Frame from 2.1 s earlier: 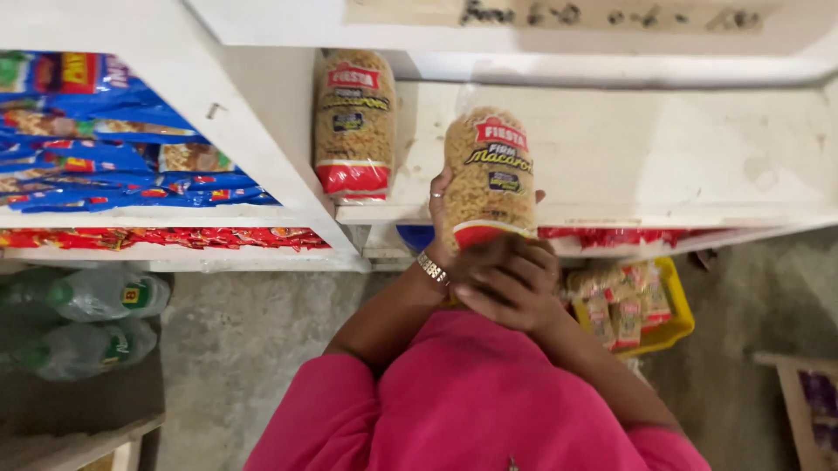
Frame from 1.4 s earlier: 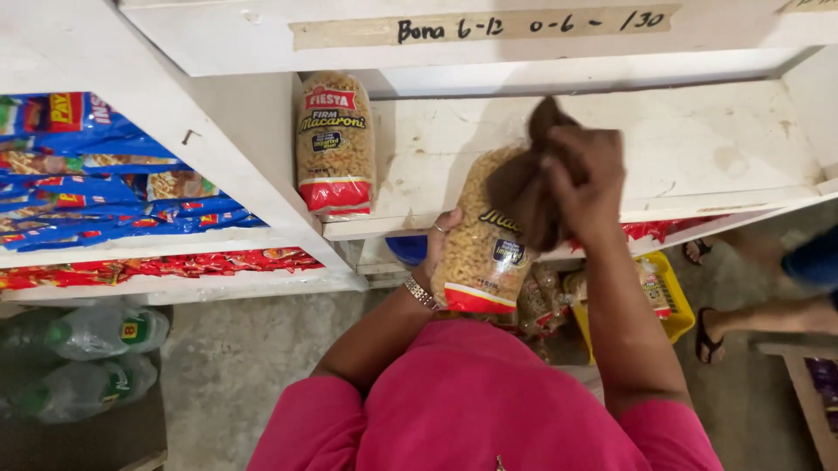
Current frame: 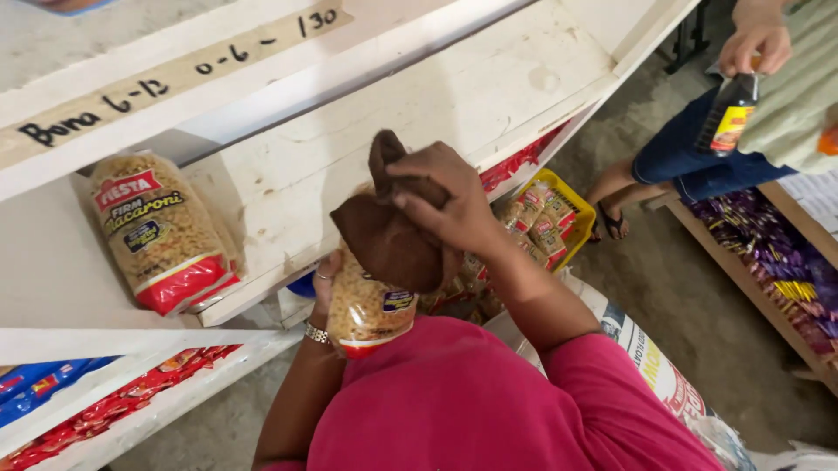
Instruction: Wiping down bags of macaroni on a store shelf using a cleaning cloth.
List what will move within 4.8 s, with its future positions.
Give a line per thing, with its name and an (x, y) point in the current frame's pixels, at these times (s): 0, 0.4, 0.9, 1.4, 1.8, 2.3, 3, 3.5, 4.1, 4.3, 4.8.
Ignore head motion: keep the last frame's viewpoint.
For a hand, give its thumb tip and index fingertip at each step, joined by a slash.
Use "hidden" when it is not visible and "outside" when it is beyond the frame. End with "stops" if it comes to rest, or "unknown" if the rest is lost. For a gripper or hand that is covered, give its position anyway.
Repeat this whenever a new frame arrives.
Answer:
bag of Fiesta macaroni: (372, 288) (372, 282) (365, 266) (337, 241) (335, 253) (324, 252) (359, 227) (342, 225) (331, 255) (322, 237) (339, 257)
brown cleaning cloth: (393, 229) (396, 223) (388, 216) (422, 216) (406, 210) (339, 209) (429, 273) (386, 248) (355, 210) (335, 311) (358, 231)
left hand: (336, 247)/(382, 226) (329, 242)/(373, 224) (323, 236)/(363, 214) (282, 232)/(335, 203) (265, 243)/(328, 207) (279, 253)/(319, 215) (321, 245)/(314, 187) (288, 230)/(336, 188) (334, 235)/(341, 202) (332, 229)/(344, 199) (307, 225)/(345, 199)
right hand: (400, 192)/(397, 163) (401, 184)/(396, 159) (402, 188)/(394, 156) (441, 174)/(436, 174) (416, 197)/(412, 184) (336, 230)/(330, 213) (376, 238)/(371, 201) (373, 265)/(373, 206) (343, 208)/(337, 182) (352, 334)/(334, 318) (366, 228)/(361, 208)

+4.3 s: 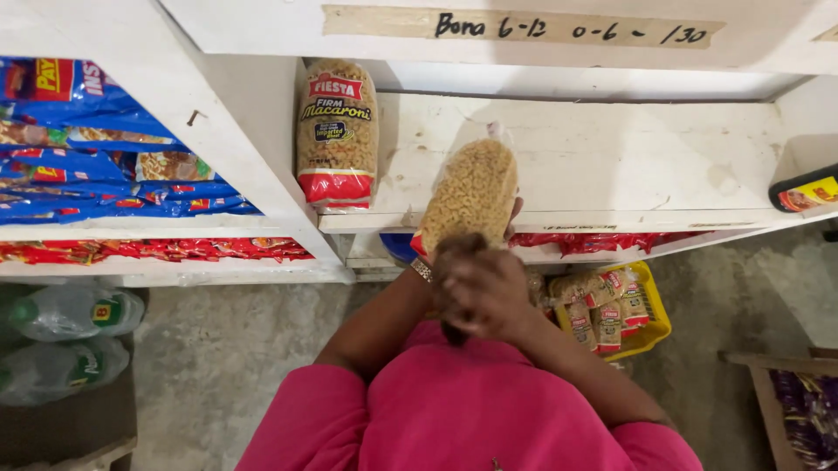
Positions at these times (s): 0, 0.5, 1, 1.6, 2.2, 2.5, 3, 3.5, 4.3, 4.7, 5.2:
bag of Fiesta macaroni: (469, 203) (470, 228) (473, 255) (486, 228) (500, 207) (451, 187) (493, 211) (477, 175) (466, 181) (504, 172) (476, 203)
brown cleaning cloth: (458, 268) (507, 216) (530, 201) (537, 224) (574, 211) (512, 262) (545, 215) (514, 231) (514, 241) (553, 257) (508, 247)
left hand: (484, 201)/(506, 184) (465, 186)/(510, 184) (475, 216)/(503, 191) (504, 259)/(495, 169) (502, 237)/(478, 163) (457, 180)/(412, 135) (467, 169)/(478, 167) (455, 167)/(484, 168) (442, 160)/(443, 157) (425, 166)/(426, 127) (403, 176)/(489, 169)
right hand: (457, 296)/(457, 273) (515, 218)/(525, 200) (527, 209)/(527, 188) (548, 214)/(559, 196) (577, 209)/(597, 189) (516, 251)/(528, 227) (541, 199)/(552, 180) (512, 233)/(522, 227) (522, 244)/(532, 227) (534, 245)/(556, 207) (507, 280)/(519, 250)

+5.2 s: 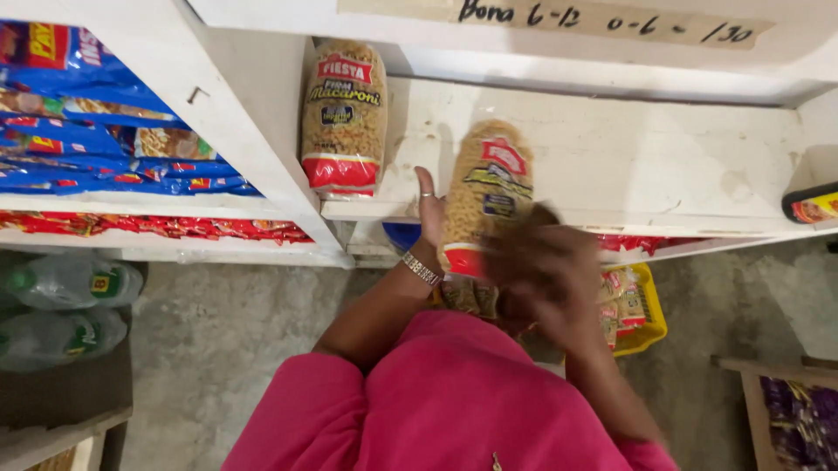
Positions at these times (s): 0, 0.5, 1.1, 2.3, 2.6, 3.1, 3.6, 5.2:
bag of Fiesta macaroni: (488, 199) (483, 242) (497, 232) (402, 138) (414, 135) (415, 122) (393, 194) (393, 194)
bag of Fiesta macaroni: (458, 288) (458, 288) (458, 288) (458, 288) (458, 288) (458, 288) (458, 288) (498, 310)
brown cleaning cloth: (521, 249) (528, 193) (536, 277) (467, 204) (458, 226) (552, 234) (658, 365) outside
left hand: (415, 164)/(505, 165) (429, 173)/(514, 181) (477, 215)/(475, 161) (391, 226)/(368, 197) (407, 228)/(399, 203) (452, 186)/(432, 126) (474, 206)/(464, 140) (517, 338)/(518, 332)
right hand: (517, 282)/(533, 254) (535, 180)/(550, 165) (526, 236)/(508, 225) (448, 177)/(440, 147) (444, 194)/(437, 152) (578, 214)/(584, 199) (714, 381)/(710, 379) outside

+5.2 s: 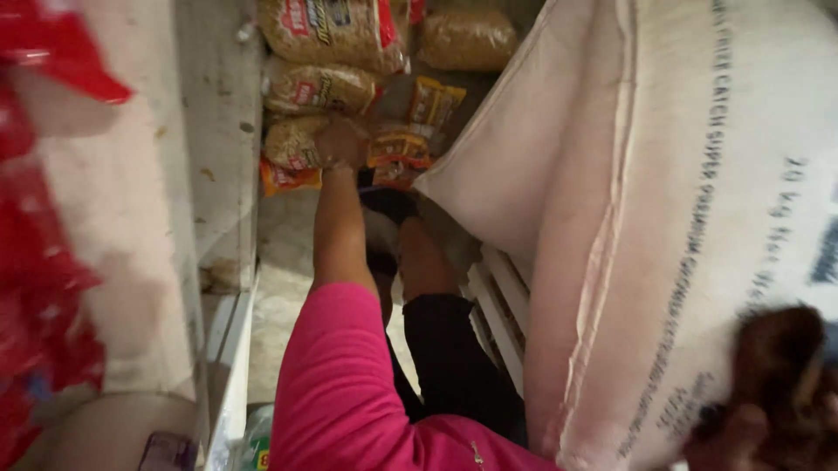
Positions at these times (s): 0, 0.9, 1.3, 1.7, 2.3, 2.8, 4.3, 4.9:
bag of Fiesta macaroni: (309, 141) outside hidden outside outside outside outside outside
right hand: (708, 427)/(778, 413) outside unknown

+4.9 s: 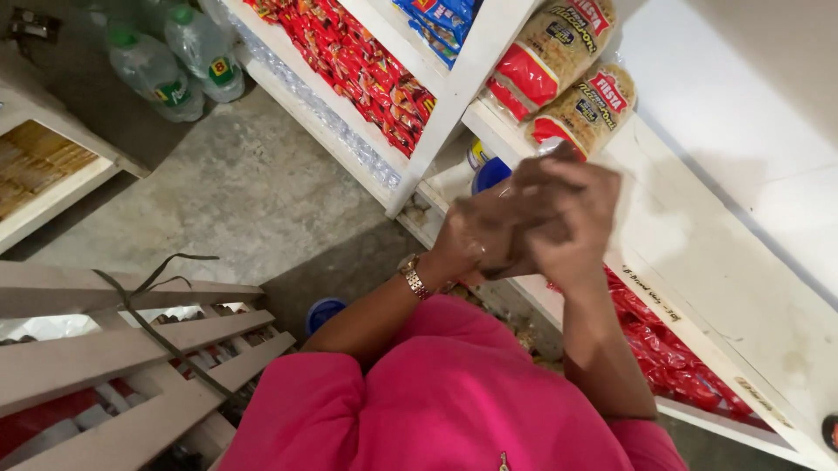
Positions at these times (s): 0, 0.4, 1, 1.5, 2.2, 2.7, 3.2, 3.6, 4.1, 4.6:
bag of Fiesta macaroni: (500, 216) (497, 199) (501, 223) (505, 203) (494, 226) (494, 241) (512, 241) (492, 220) (478, 187) (453, 177)
brown cleaning cloth: (521, 216) (502, 274) (544, 236) (510, 276) (524, 246) (545, 218) (543, 231) (542, 244) (473, 254) (538, 228)
left hand: (500, 243)/(511, 210) (470, 193)/(468, 163) (456, 178)/(484, 164) (502, 190)/(486, 150) (492, 185)/(503, 165) (492, 186)/(508, 168) (528, 212)/(520, 169) (492, 194)/(493, 152) (450, 160)/(496, 166) (385, 146)/(429, 123)
right hand: (537, 218)/(537, 192) (503, 276)/(523, 263) (559, 221)/(565, 200) (518, 265)/(546, 224) (542, 242)/(543, 212) (558, 208)/(575, 182) (525, 226)/(560, 190) (522, 196)/(522, 176) (487, 251)/(476, 234) (565, 204)/(569, 193)

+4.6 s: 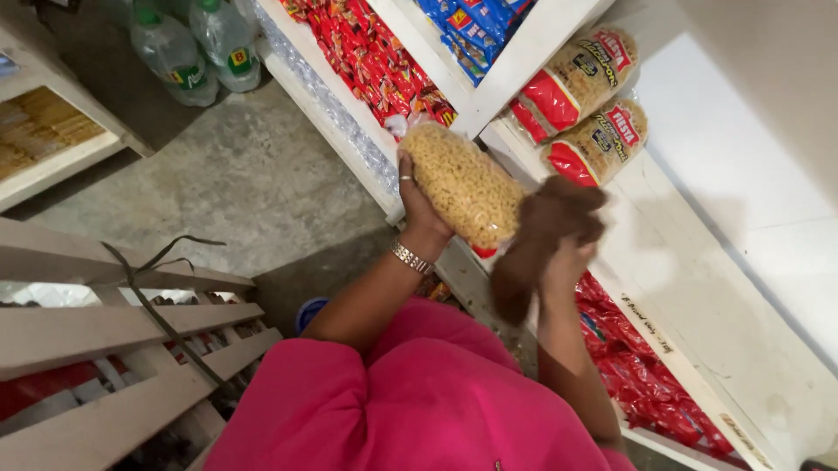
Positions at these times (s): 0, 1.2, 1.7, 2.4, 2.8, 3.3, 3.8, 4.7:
bag of Fiesta macaroni: (462, 187) (492, 218) (486, 214) (535, 240) (529, 290) (532, 207) (493, 185) (482, 190)
brown cleaning cloth: (543, 242) (498, 258) (489, 277) (605, 245) (624, 252) (525, 262) (581, 243) (524, 242)
left hand: (398, 152)/(442, 132) (473, 218)/(508, 188) (475, 209)/(487, 167) (546, 282)/(542, 191) (484, 237)/(535, 267) (509, 243)/(516, 197) (456, 178)/(508, 174) (462, 210)/(503, 210)
right hand: (571, 221)/(576, 210) (487, 258)/(499, 247) (486, 279)/(497, 282) (652, 226)/(669, 204) (678, 223)/(675, 203) (571, 256)/(584, 237) (612, 252)/(622, 234) (554, 218)/(577, 200)

